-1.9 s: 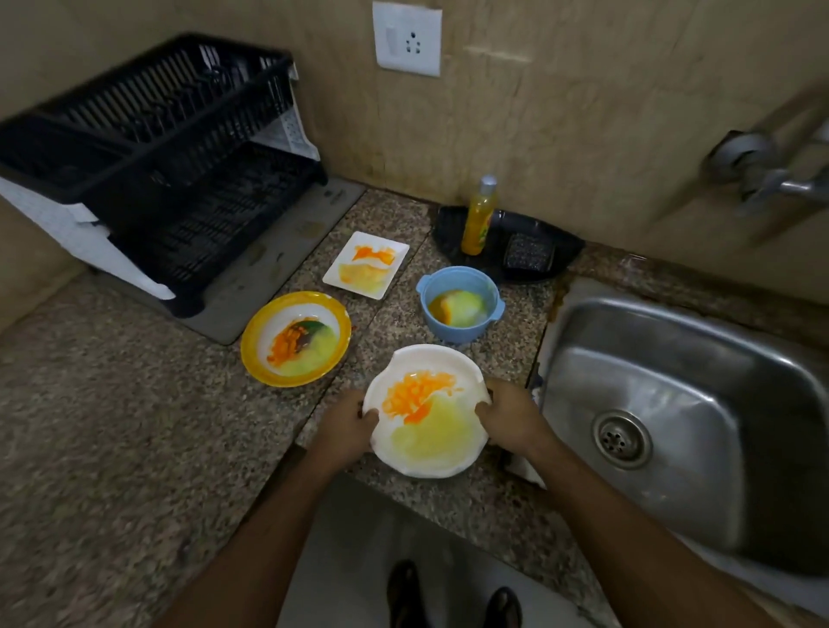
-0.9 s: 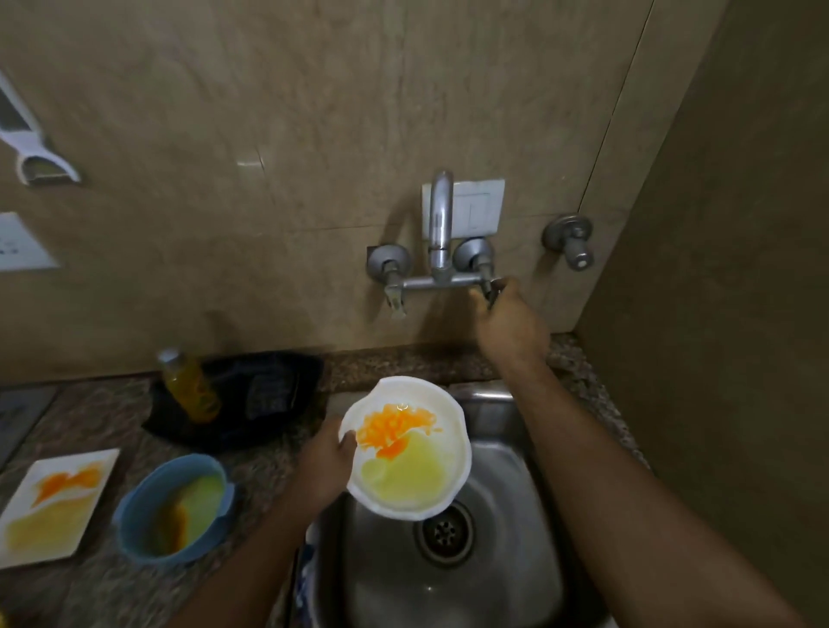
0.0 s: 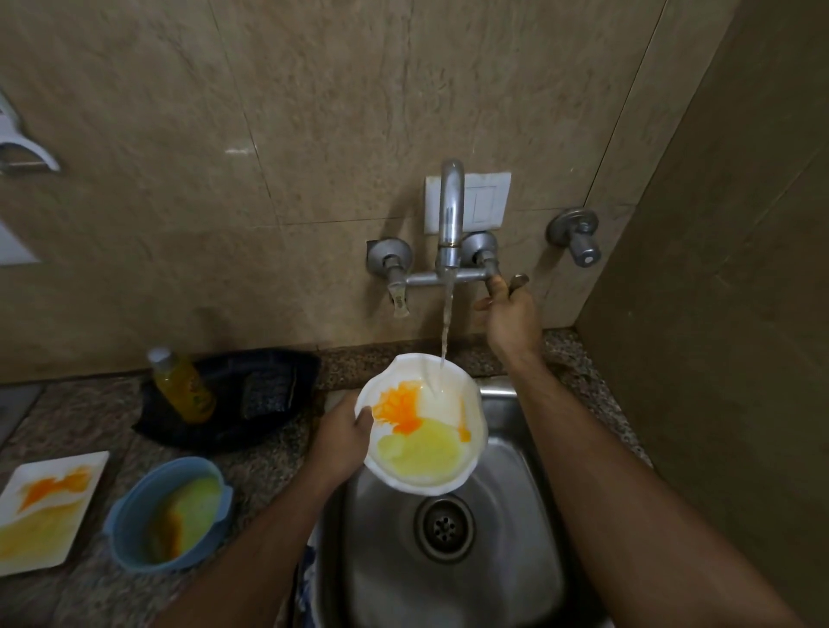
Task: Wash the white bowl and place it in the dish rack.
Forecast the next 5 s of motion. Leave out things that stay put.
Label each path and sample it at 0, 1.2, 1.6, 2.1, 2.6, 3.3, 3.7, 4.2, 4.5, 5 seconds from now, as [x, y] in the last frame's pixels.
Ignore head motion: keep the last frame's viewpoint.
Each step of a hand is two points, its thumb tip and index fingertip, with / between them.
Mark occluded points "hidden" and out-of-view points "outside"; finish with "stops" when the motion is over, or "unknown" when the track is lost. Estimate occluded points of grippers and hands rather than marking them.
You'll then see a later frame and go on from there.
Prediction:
white scalloped bowl: [422, 425] [448, 413] [448, 402] [431, 406] [448, 415] [467, 393] [461, 380] [456, 390] [448, 400] [429, 409]
left hand: [367, 404]/[371, 393] [401, 385]/[404, 382] [401, 376]/[403, 369] [393, 393]/[399, 365] [401, 389]/[402, 381] [415, 370]/[420, 372] [411, 352]/[416, 351] [406, 362]/[408, 365] [410, 374]/[417, 354] [401, 373]/[405, 351]
right hand: [499, 275]/[484, 299] [441, 439]/[451, 390] [438, 448]/[449, 397] [488, 437]/[476, 430] [409, 428]/[428, 388] [407, 419]/[421, 371] [410, 448]/[412, 393] [455, 478]/[438, 429] [441, 466]/[430, 426] [469, 435]/[457, 405]

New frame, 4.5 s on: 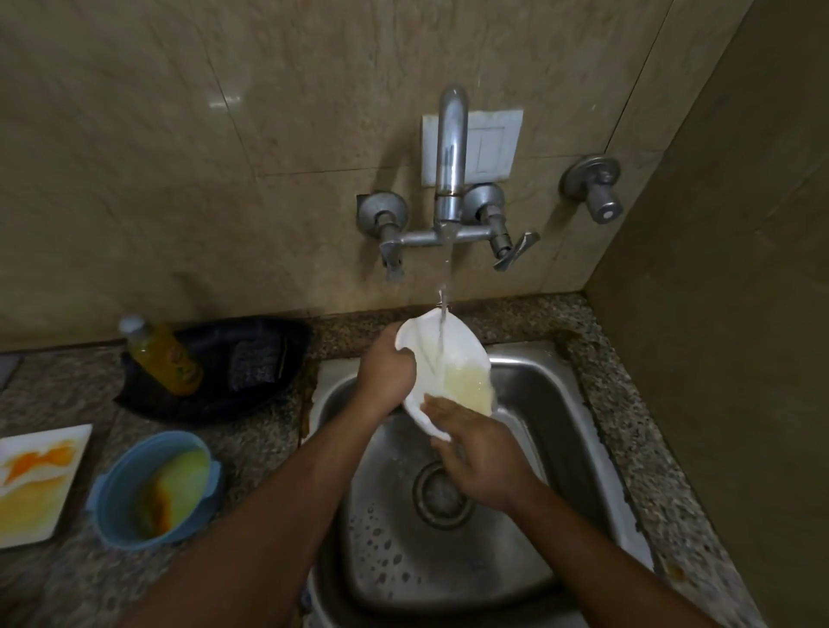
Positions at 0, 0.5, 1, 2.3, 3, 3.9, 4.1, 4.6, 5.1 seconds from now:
white scalloped bowl: [447, 372] [426, 381] [448, 392] [441, 370] [430, 374] [492, 373] [493, 389] [482, 385] [491, 392]
left hand: [407, 344]/[414, 322] [396, 342]/[401, 319] [407, 338]/[419, 351] [416, 322]/[419, 324] [387, 346]/[389, 333] [441, 338]/[451, 347] [446, 352]/[456, 362] [431, 347]/[446, 357] [444, 346]/[455, 361]
right hand: [439, 441]/[428, 399] [470, 409]/[457, 376] [430, 401]/[442, 353] [470, 446]/[426, 406] [422, 445]/[408, 398] [421, 417]/[431, 357] [435, 403]/[443, 361] [422, 436]/[420, 383] [422, 422]/[430, 364]

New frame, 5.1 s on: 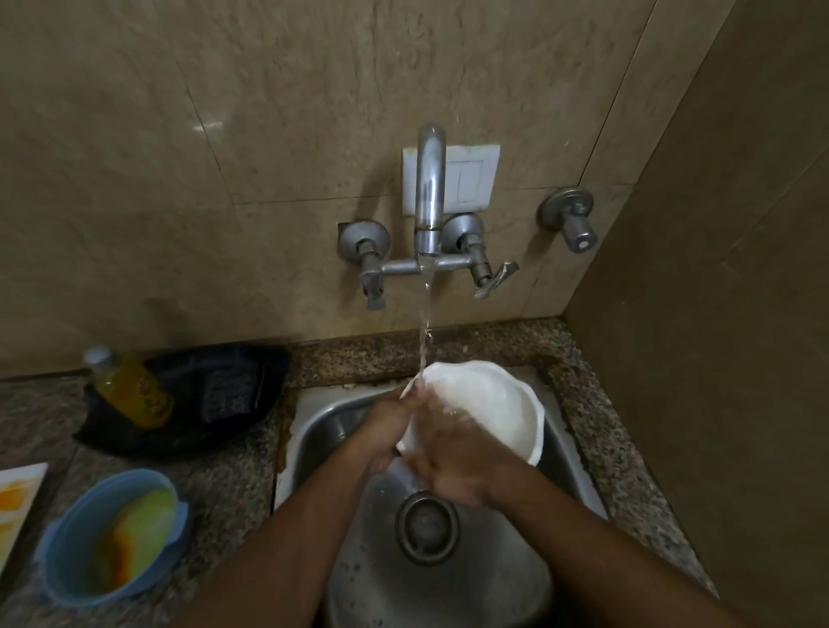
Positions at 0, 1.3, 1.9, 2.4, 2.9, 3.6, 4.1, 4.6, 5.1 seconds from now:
white scalloped bowl: [474, 421] [412, 402] [424, 397] [415, 415] [434, 423] [453, 385] [416, 381] [410, 407] [436, 448]
left hand: [426, 374]/[437, 389] [360, 369]/[368, 351] [373, 366]/[381, 344] [362, 419]/[391, 382] [391, 384]/[392, 382] [400, 354]/[404, 351] [363, 348]/[359, 337] [361, 374]/[357, 361] [394, 412]/[398, 401]
right hand: [405, 454]/[413, 392] [421, 448]/[429, 389] [418, 490]/[397, 425] [486, 431]/[475, 429] [415, 430]/[430, 384] [418, 438]/[409, 387] [407, 482]/[382, 414] [432, 440]/[437, 382] [415, 470]/[410, 413]

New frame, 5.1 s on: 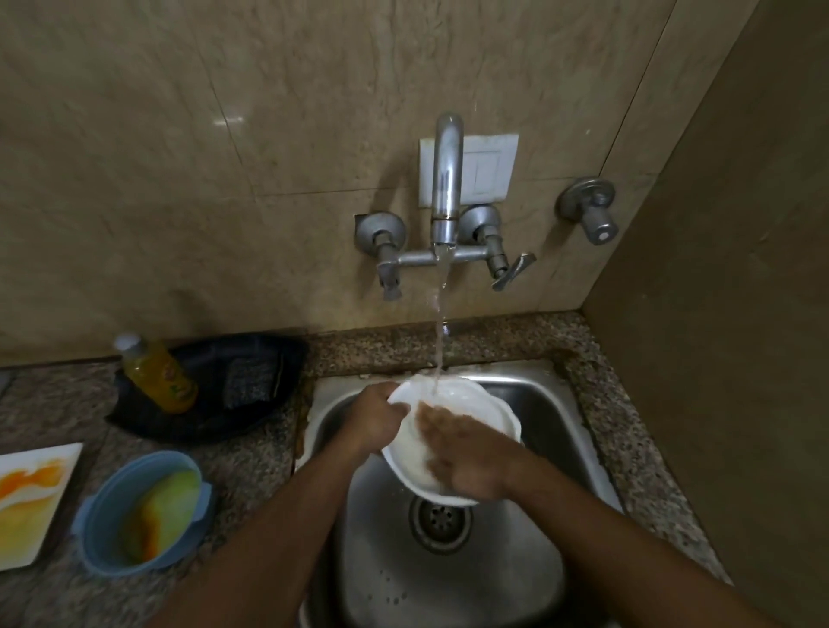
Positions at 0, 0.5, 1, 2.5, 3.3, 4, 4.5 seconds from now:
white scalloped bowl: [449, 439] [468, 424] [441, 412] [421, 425] [415, 417] [410, 423] [417, 430]
left hand: [409, 402]/[413, 392] [425, 395]/[430, 380] [386, 403]/[398, 368] [401, 354]/[409, 397] [371, 352]/[382, 379] [357, 369]/[374, 386] [396, 350]/[393, 383]
right hand: [428, 459]/[424, 404] [506, 407]/[504, 383] [475, 408]/[473, 390] [449, 357]/[438, 356] [451, 358]/[438, 349] [436, 368]/[424, 364] [428, 350]/[419, 374]

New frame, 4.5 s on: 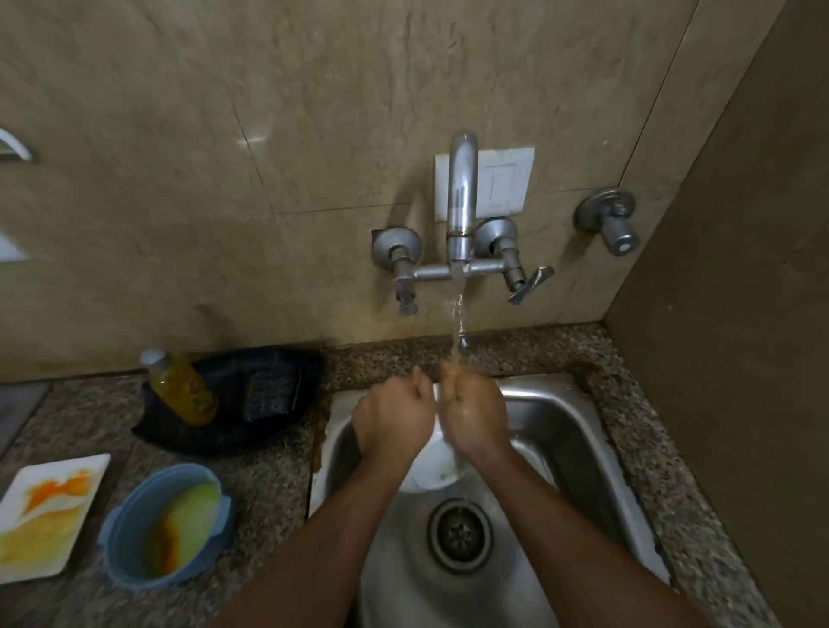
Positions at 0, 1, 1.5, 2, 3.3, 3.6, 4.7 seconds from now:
white scalloped bowl: [434, 447] [423, 435] [422, 441] [435, 441] [433, 428] [434, 450] [424, 438]
left hand: [412, 364]/[410, 397] [369, 380]/[387, 408] [373, 389]/[385, 410] [393, 368]/[403, 393] [370, 403]/[391, 411] [409, 361]/[418, 393] [358, 401]/[370, 409]
right hand: [445, 364]/[435, 388] [463, 376]/[455, 375] [433, 408]/[439, 367] [473, 378]/[461, 396] unknown

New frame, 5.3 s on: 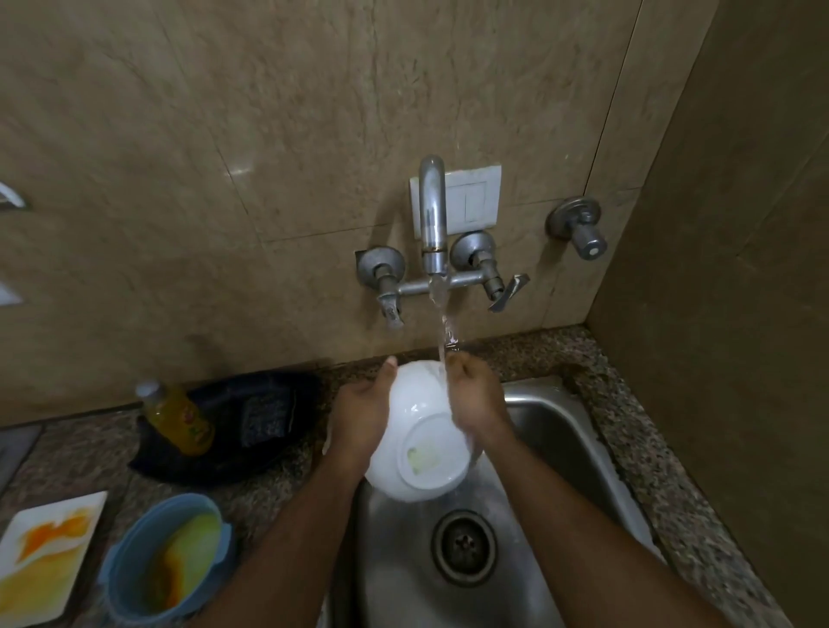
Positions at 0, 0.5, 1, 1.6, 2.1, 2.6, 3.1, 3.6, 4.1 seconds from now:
white scalloped bowl: [420, 431] [409, 433] [411, 419] [430, 414] [447, 421] [466, 427] [454, 416] [467, 403] [457, 392]
left hand: [392, 357]/[398, 396] [349, 393]/[370, 405] [346, 403]/[362, 408] [367, 403]/[348, 396] [382, 401]/[366, 399] [424, 366]/[443, 392] [416, 378]/[424, 378] [425, 371]/[435, 368] [407, 376]/[413, 375]
right hand: [452, 354]/[438, 374] [433, 424]/[434, 378] [422, 429]/[433, 374] [433, 445]/[433, 393] [449, 432]/[456, 382] [516, 402]/[489, 405] [486, 404]/[466, 404] [511, 401]/[486, 395] [506, 378]/[479, 373]

